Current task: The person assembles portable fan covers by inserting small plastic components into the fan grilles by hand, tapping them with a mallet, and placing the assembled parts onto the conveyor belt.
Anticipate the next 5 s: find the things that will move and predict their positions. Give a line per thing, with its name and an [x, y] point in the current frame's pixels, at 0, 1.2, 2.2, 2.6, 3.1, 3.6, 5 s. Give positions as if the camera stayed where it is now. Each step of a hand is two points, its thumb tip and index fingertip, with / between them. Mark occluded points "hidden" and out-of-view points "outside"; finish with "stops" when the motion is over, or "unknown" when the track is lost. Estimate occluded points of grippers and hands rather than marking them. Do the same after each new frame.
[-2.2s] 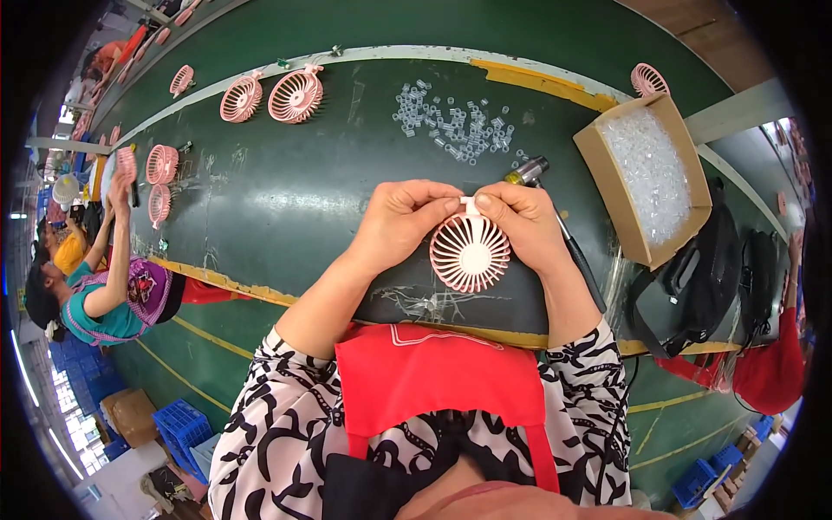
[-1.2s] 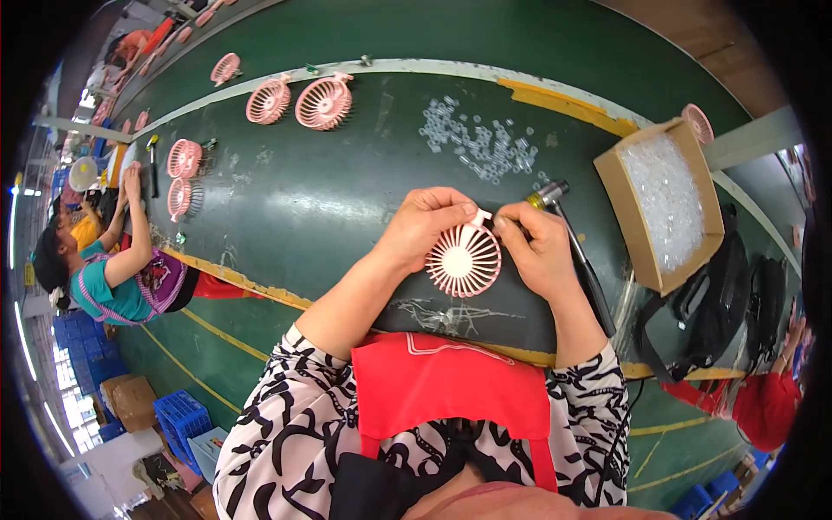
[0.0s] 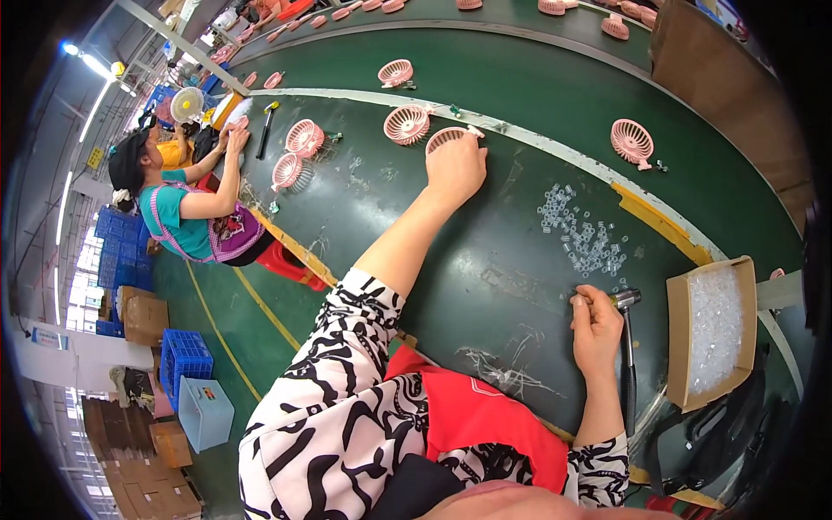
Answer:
pink fan grille with circuit board: [449, 142] [510, 275] [527, 262] [526, 262] [529, 262] [521, 253] [518, 344]
left hand: [485, 153]/[469, 151] [521, 315]/[524, 300] [522, 300]/[533, 265] [519, 302]/[535, 270] [522, 302]/[535, 268] [526, 299]/[532, 280] [561, 307]/[555, 319]
right hand: [578, 300]/[578, 292] [562, 305]/[558, 297] [536, 312]/[530, 305] [532, 312]/[535, 313] [536, 312]/[533, 307] [538, 311]/[536, 310] [566, 325]/[568, 323]

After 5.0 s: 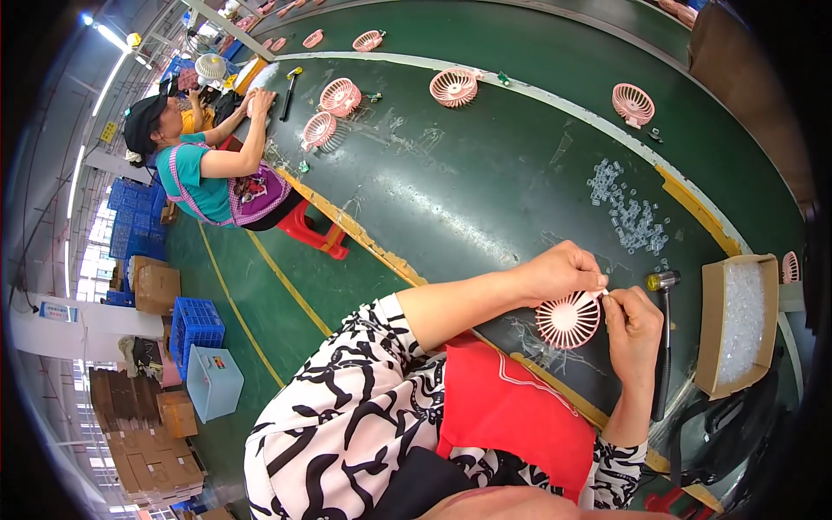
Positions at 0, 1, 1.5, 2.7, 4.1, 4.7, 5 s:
pink fan grille with circuit board: [567, 316] [570, 279] [567, 281] [568, 311] [550, 345] [552, 339] [551, 333]
mallet with yellow tip and black handle: [666, 341] [625, 314] [643, 312] [670, 348] stops
left hand: [604, 282]/[597, 294] [576, 310]/[574, 227] [571, 311]/[582, 253] [592, 274]/[596, 300] [580, 337]/[576, 332] [578, 331]/[580, 323] [582, 319]/[579, 318]
right hand: [610, 300]/[612, 298] [614, 301]/[626, 288] [636, 309]/[650, 293] [594, 305]/[596, 308] [593, 296]/[598, 306] [602, 305]/[606, 317] [605, 305]/[608, 320]

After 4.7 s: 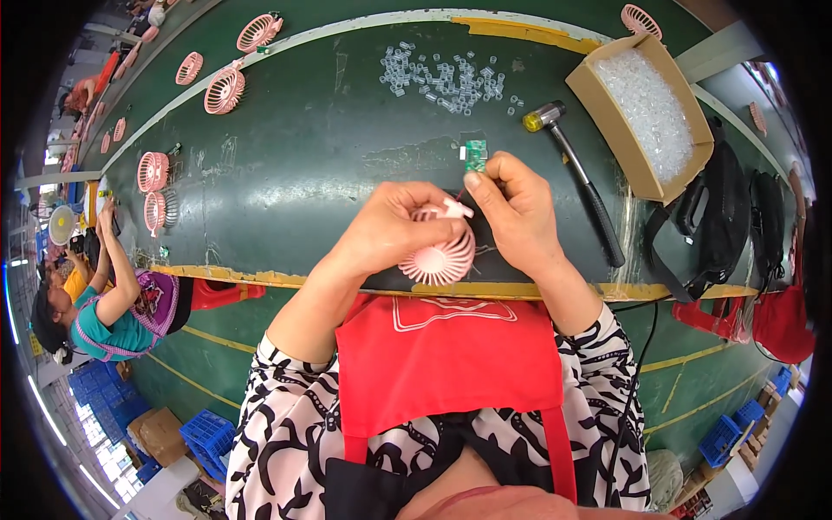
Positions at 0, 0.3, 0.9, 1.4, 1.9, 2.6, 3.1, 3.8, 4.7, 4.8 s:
pink fan grille with circuit board: [437, 250] [433, 245] [424, 254] [422, 247] [430, 169] [441, 147] stops
left hand: [458, 226]/[458, 215] [454, 212]/[454, 210] [449, 214]/[451, 222] [448, 220]/[448, 218] [437, 206]/[446, 190] [421, 212]/[409, 204] [413, 198]/[415, 193] [422, 187]/[417, 185] [415, 185]/[411, 191] [417, 194]/[412, 202]
right hand: [467, 183]/[482, 192] [472, 182]/[488, 193] [471, 213]/[457, 198] [466, 209]/[470, 205] [481, 203]/[483, 196] [438, 196]/[438, 189] [426, 189]/[430, 180] [444, 153]/[439, 148] [439, 159]/[437, 160] [438, 160]/[436, 160]

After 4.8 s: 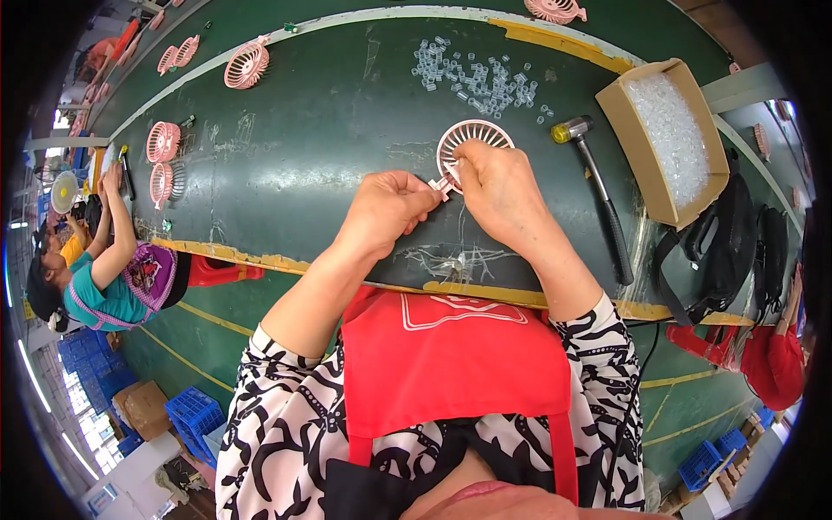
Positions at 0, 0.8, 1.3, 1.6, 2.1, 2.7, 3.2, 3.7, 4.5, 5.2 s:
pink fan grille with circuit board: [473, 151] [464, 152] [459, 164] [447, 156] [419, 141] [447, 161] [470, 165] [475, 164] [440, 230] [452, 234]
pink fan grille with circuit board: [553, 8] [553, 8] outside [339, 41] [269, 161] stops
left hand: [439, 192]/[433, 199] [439, 179]/[448, 186] [434, 193]/[445, 193] [420, 192]/[431, 188] [396, 182]/[408, 176] [405, 210]/[414, 196] [444, 218]/[452, 214] [428, 200]/[438, 186] [437, 205]/[440, 198] [468, 174]/[470, 192]
right hand: [464, 160]/[461, 160] [499, 45]/[499, 34] outside [360, 58]/[363, 53] [429, 193]/[428, 176] [433, 222]/[424, 210] [455, 232]/[449, 211] [480, 206]/[470, 196] [467, 216]/[461, 211] [504, 195]/[506, 189]

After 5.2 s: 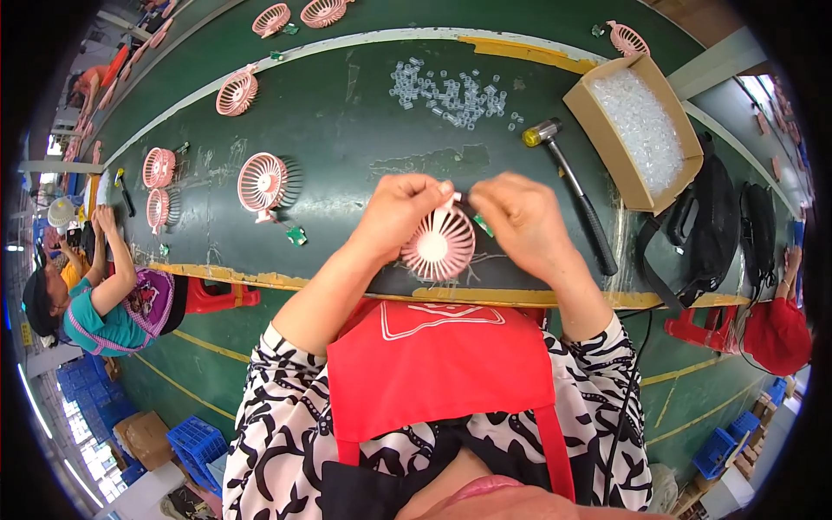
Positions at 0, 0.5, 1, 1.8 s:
pink fan grille with circuit board: [437, 242] [426, 184] [422, 191] [438, 180]
mallet with yellow tip and black handle: [578, 192] [555, 176] [546, 170] [556, 195]
left hand: [448, 184]/[451, 201] [448, 202]/[410, 148] [450, 214]/[390, 145] [455, 196]/[430, 132]
right hand: [483, 200]/[484, 194] [546, 183]/[558, 174] [514, 172]/[524, 148] [460, 160]/[460, 161]

